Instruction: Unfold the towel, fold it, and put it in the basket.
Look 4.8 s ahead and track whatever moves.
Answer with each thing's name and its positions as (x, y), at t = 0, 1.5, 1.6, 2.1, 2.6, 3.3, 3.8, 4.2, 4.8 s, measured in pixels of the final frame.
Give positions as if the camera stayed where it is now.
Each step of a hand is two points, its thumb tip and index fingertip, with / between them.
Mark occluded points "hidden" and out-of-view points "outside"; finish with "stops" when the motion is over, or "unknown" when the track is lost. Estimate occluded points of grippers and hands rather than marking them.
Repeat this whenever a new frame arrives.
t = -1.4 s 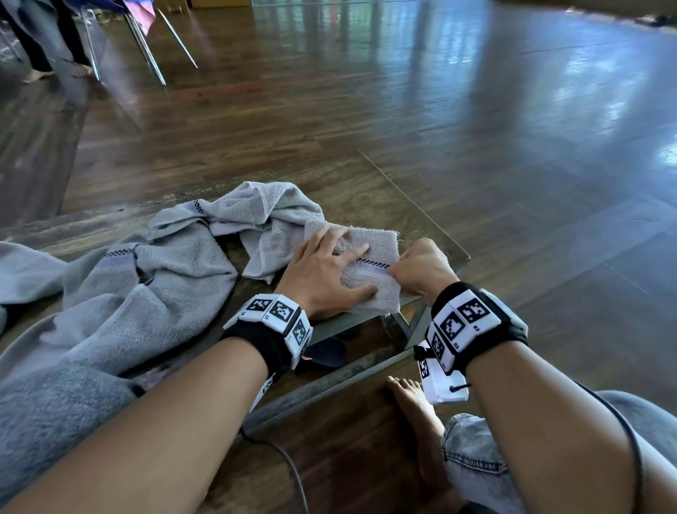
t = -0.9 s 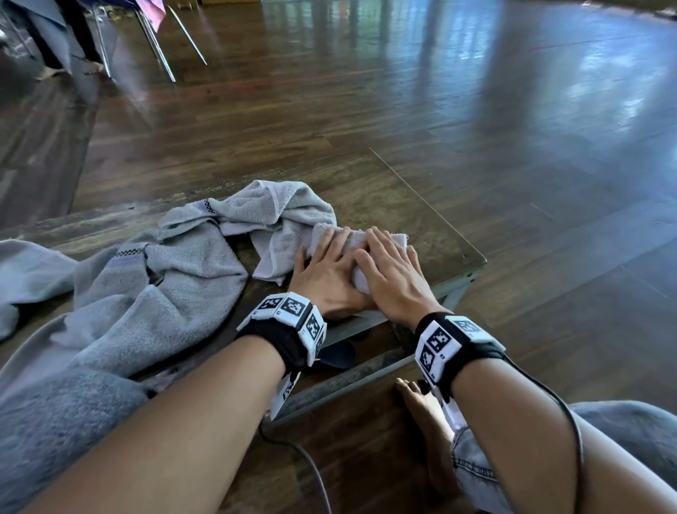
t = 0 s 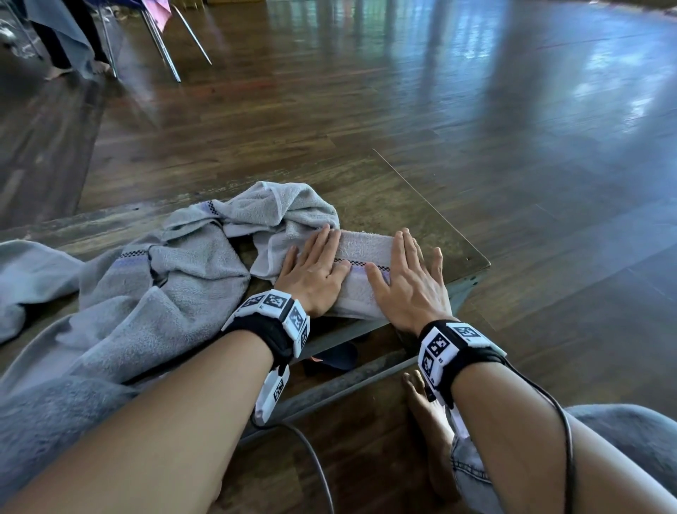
grey towel with checkered stripe: (362, 271) (315, 247) (286, 222) hidden outside outside outside outside outside
left hand: (345, 261)/(338, 229) (321, 203)/(313, 218) (283, 183)/(277, 193) unknown
right hand: (371, 263)/(400, 232) (371, 219)/(392, 210) (352, 195)/(369, 197) outside outside outside outside outside outside

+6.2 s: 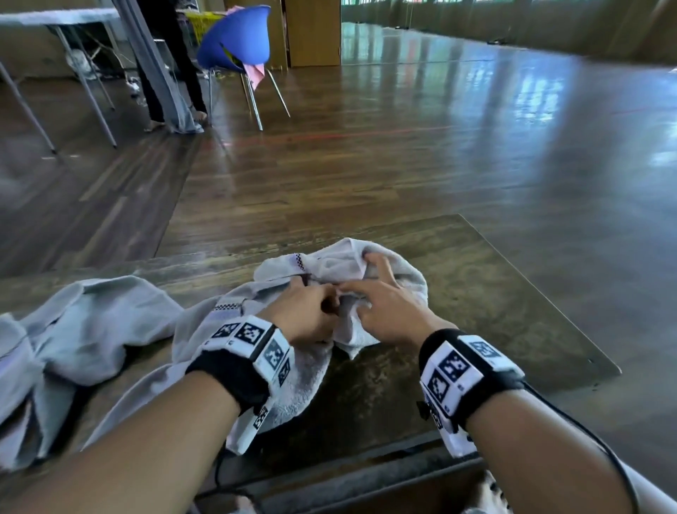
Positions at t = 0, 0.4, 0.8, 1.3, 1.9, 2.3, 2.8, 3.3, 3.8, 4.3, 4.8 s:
grey towel with checkered stripe: (347, 276) (378, 277) (404, 271) (410, 264) (407, 285) (405, 277) (394, 273) (390, 288) (396, 269) (392, 299) (371, 181)
left hand: (334, 321)/(333, 311) (307, 306)/(301, 300) (368, 281)/(360, 298) (376, 242)/(380, 208) (367, 273)/(361, 237) (345, 226)/(359, 223) (325, 221)/(329, 237) (344, 258)/(331, 281) (330, 215)/(325, 239) (389, 310)/(386, 318) (338, 190)/(329, 208)
right hand: (365, 308)/(334, 287) (398, 308)/(395, 300) (385, 335)/(400, 285) (443, 239)/(437, 254) (417, 257)/(424, 274) (429, 259)/(430, 265) (468, 276)/(458, 285) (465, 257)/(465, 276) (484, 221)/(479, 241) (417, 292)/(413, 299) (403, 166)/(406, 179)

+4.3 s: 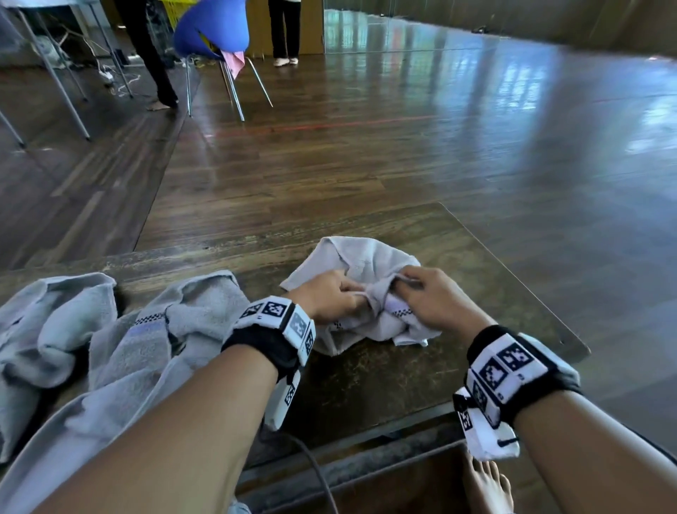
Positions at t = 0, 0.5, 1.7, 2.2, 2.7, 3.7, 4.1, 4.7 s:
grey towel with checkered stripe: (368, 288) (344, 171) (350, 228) (406, 320) (424, 418) (380, 337) (381, 339) (400, 347)
left hand: (366, 299)/(364, 307) (311, 178)/(303, 197) (255, 237)/(260, 251) (279, 309)/(237, 341) (288, 384)/(279, 389) (305, 237)/(295, 247) (336, 236)/(338, 234) (415, 256)/(402, 256)
right hand: (394, 280)/(390, 287) (376, 153)/(380, 167) (437, 211)/(435, 221) (559, 285)/(567, 299) (606, 369)/(613, 392) (447, 246)/(458, 253) (435, 256)/(439, 260) (411, 269)/(410, 255)

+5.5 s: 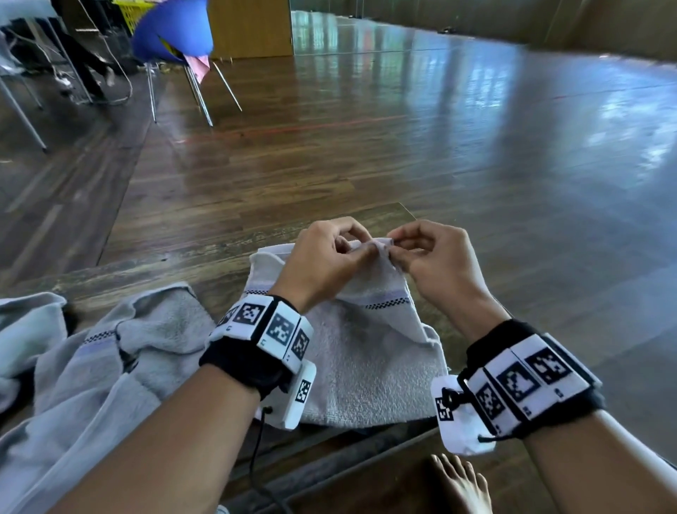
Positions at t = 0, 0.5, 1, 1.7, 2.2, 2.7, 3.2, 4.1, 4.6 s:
grey towel with checkered stripe: (365, 341) (358, 343) (357, 343) (358, 344) (360, 345) (360, 345) (355, 343) (357, 334) (344, 338)
left hand: (378, 243)/(371, 250) (369, 244)/(361, 246) (367, 243)/(367, 242) (365, 248)/(370, 247) (368, 250)/(371, 249) (377, 246)/(358, 258) (372, 274)/(368, 280) (303, 269)/(296, 271) (248, 262)/(264, 266)
right hand: (385, 254)/(390, 245) (380, 248)/(377, 243) (376, 249)/(372, 248) (376, 255)/(375, 250) (374, 257)/(374, 257) (369, 254)/(377, 250) (367, 264)/(369, 260) (446, 237)/(445, 240) (451, 247)/(450, 243)

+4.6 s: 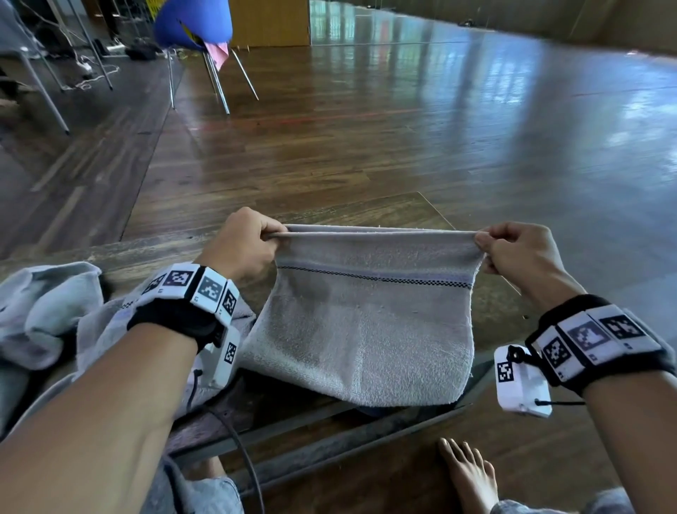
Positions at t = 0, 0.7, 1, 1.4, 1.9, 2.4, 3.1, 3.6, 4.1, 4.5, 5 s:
grey towel with checkered stripe: (365, 316) (368, 317) (368, 316) (362, 340) (371, 229) (362, 246) (365, 311) (364, 305) (370, 218) (361, 265) (359, 268)
left hand: (276, 239)/(291, 244) (296, 246)/(291, 234) (290, 236)/(288, 234) (287, 305)/(286, 298) (294, 204)/(292, 203) (278, 278)/(280, 271) (263, 285)/(265, 289) (280, 280)/(277, 278) (270, 233)/(278, 218) (281, 272)/(259, 287) (266, 281)/(247, 280)
right hand: (473, 233)/(472, 229) (482, 241)/(478, 243) (482, 234)/(479, 238) (453, 303)/(458, 311) (463, 209)/(458, 217) (459, 261)/(455, 258) (457, 264)/(460, 274) (439, 271)/(444, 273) (474, 234)/(470, 224) (451, 279)/(465, 294) (461, 284)/(480, 295)

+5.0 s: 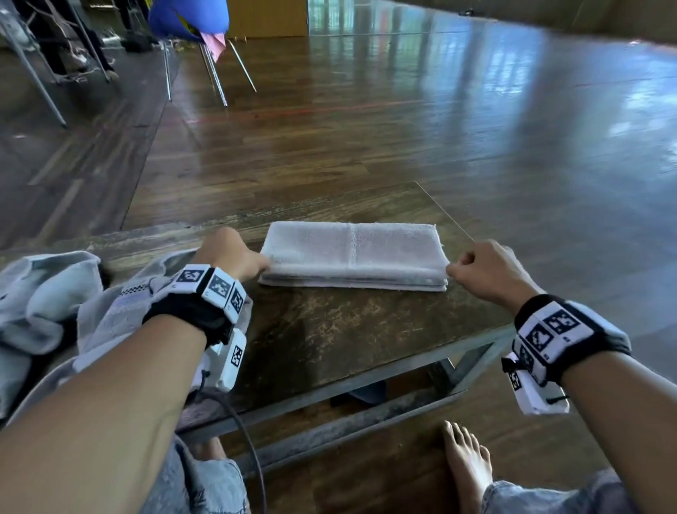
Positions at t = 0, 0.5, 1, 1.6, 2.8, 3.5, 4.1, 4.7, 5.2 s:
grey towel with checkered stripe: (354, 255) (354, 259) (358, 289) (359, 291) (359, 292) (356, 293) (340, 279) (346, 268) (344, 247)
left hand: (263, 269)/(244, 267) (324, 268)/(313, 281) (365, 301)/(352, 267) (362, 313)/(334, 263) (346, 295)/(325, 256) (326, 287)/(302, 256) (309, 292)/(283, 290) (279, 309)/(324, 294) (311, 251)/(305, 259)
right hand: (455, 270)/(473, 281) (391, 284)/(391, 289) (362, 299)/(354, 272) (369, 312)/(381, 260) (354, 289)/(360, 254) (386, 270)/(420, 236) (355, 269)/(362, 243) (406, 324)/(368, 282) (366, 320)/(354, 277)

